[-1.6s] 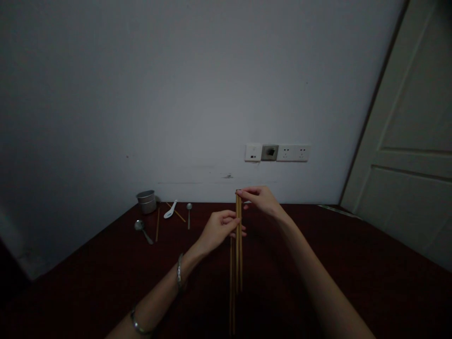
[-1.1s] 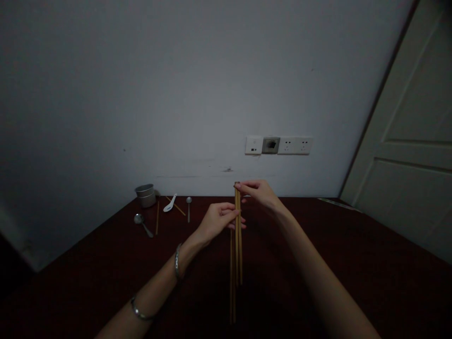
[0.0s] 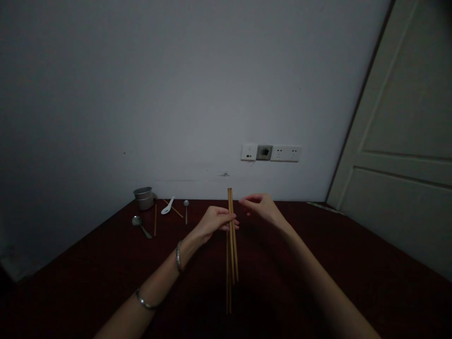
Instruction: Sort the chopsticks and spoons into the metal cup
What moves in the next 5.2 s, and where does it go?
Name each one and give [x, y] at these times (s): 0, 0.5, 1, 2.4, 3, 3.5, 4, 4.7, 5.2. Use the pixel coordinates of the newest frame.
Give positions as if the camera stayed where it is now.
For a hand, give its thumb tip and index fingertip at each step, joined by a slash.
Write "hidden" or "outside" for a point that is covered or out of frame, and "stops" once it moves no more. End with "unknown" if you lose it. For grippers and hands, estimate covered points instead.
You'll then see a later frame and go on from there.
pair of wooden chopsticks: [233, 235] [237, 241] [239, 247] [240, 267] stops
left hand: [237, 216]/[237, 220] [240, 220]/[238, 225] [241, 225]/[236, 232] [216, 224]/[215, 227] [215, 227]/[215, 230] [215, 226]/[214, 229] [197, 210]/[196, 214] [157, 217]/[154, 221] [160, 221]/[157, 221]
right hand: [239, 202]/[239, 206] [234, 234]/[239, 240] [235, 233]/[239, 235] [236, 259]/[234, 252] [237, 258]/[238, 256] [235, 243]/[240, 248] [224, 219]/[226, 222] [179, 213]/[181, 213] [178, 214]/[178, 213]

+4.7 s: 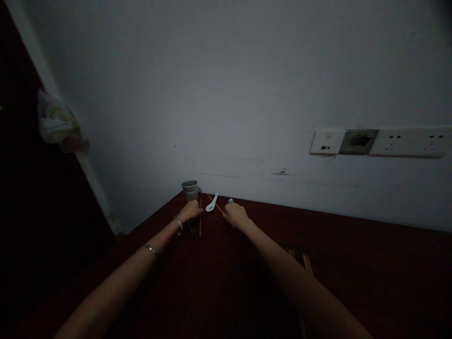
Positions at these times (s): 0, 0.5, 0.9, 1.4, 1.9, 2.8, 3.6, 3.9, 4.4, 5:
wooden chopstick: [201, 217] [202, 217] [202, 216] [212, 203] [270, 213] [319, 231] [379, 284] outside [373, 300] [372, 318]
wooden chopstick: [217, 206] [217, 207] [225, 209] [245, 199] [275, 204] [314, 228] [363, 270] [387, 316] [364, 293] [362, 309]
left hand: [202, 212]/[199, 216] [205, 217]/[202, 216] [206, 214]/[202, 214] [214, 198]/[211, 207] [266, 201]/[264, 213] [311, 220]/[306, 230] unknown
right hand: [225, 213]/[226, 213] [224, 214]/[223, 211] [227, 216]/[228, 210] [254, 210]/[257, 212] [282, 221]/[279, 223] [323, 254]/[320, 253] [422, 294]/[412, 291] outside/[448, 313] [410, 194]/[388, 198] [345, 233]/[337, 231]

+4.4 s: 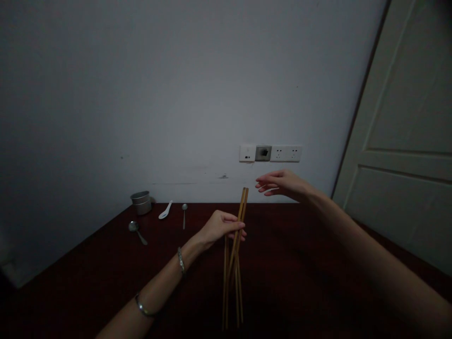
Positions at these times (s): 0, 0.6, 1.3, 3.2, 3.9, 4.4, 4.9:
wooden chopstick: [237, 235] [240, 247] [244, 256] [246, 276] [245, 277] stops
wooden chopstick: [239, 236] [242, 247] [246, 257] [248, 274] stops
left hand: [246, 225]/[246, 233] [248, 231]/[249, 238] [251, 234]/[250, 242] [215, 222]/[215, 229] [215, 224]/[214, 232] stops
right hand: [259, 182]/[255, 186] [240, 209]/[240, 210] [239, 212]/[240, 214] [241, 246]/[244, 243] [240, 247]/[246, 247] [238, 248]/[246, 247] [237, 247]/[244, 248]

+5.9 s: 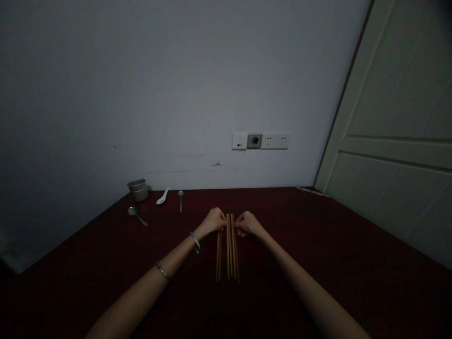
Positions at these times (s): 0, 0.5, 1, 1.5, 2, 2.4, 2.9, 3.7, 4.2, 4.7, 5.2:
left hand: [223, 223]/[226, 227] [226, 222]/[226, 226] [227, 223]/[226, 225] [228, 225]/[226, 225] [229, 225]/[227, 228] [234, 223]/[226, 226] [230, 207]/[226, 214] [216, 207]/[215, 213] [228, 222]/[226, 225] [232, 224]/[228, 222] [231, 224]/[228, 223]
right hand: [234, 226]/[236, 226] [233, 226]/[235, 226] [234, 227]/[236, 229] [234, 229]/[236, 232] [233, 228]/[236, 232] [231, 223]/[237, 228] [229, 214]/[229, 218] [236, 231]/[240, 231] [233, 232]/[237, 231] stops

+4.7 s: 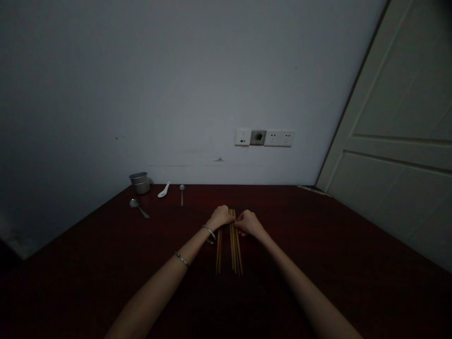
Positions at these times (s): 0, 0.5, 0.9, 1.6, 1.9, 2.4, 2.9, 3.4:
left hand: [233, 219]/[229, 218] [232, 219]/[229, 218] [233, 220]/[229, 218] [232, 220]/[228, 217] [232, 216]/[227, 215] [217, 194]/[215, 200] [222, 183]/[222, 189] [181, 192]/[180, 198]
right hand: [236, 226]/[236, 226] [235, 226]/[237, 226] [234, 226]/[237, 226] [235, 226]/[238, 226] [235, 223]/[238, 224] [252, 214]/[250, 212] [249, 216]/[248, 214] [249, 218]/[249, 217]

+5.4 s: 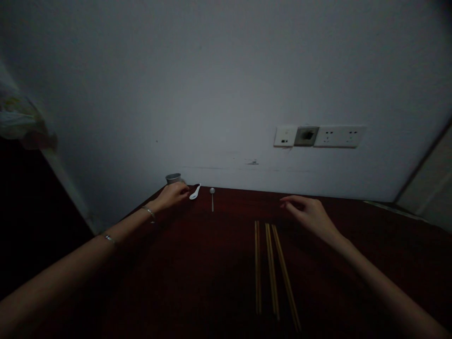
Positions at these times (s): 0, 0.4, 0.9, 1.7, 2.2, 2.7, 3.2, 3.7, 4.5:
large metal spoon: [189, 186] [259, 199] [289, 220] [293, 244] [292, 256] stops
left hand: [193, 191]/[193, 190] [263, 197]/[261, 196] [298, 217]/[295, 216] [248, 200]/[250, 206] [246, 203]/[248, 210] [247, 206]/[249, 212] [247, 207]/[249, 213] [246, 207]/[248, 213] [237, 190]/[239, 194]
right hand: [286, 204]/[280, 203] [291, 196]/[282, 190] [294, 193]/[293, 190] [287, 214]/[289, 212] [281, 224]/[283, 222] [282, 231]/[285, 228] [281, 233]/[286, 229] [294, 218]/[293, 218] [312, 223]/[311, 218]

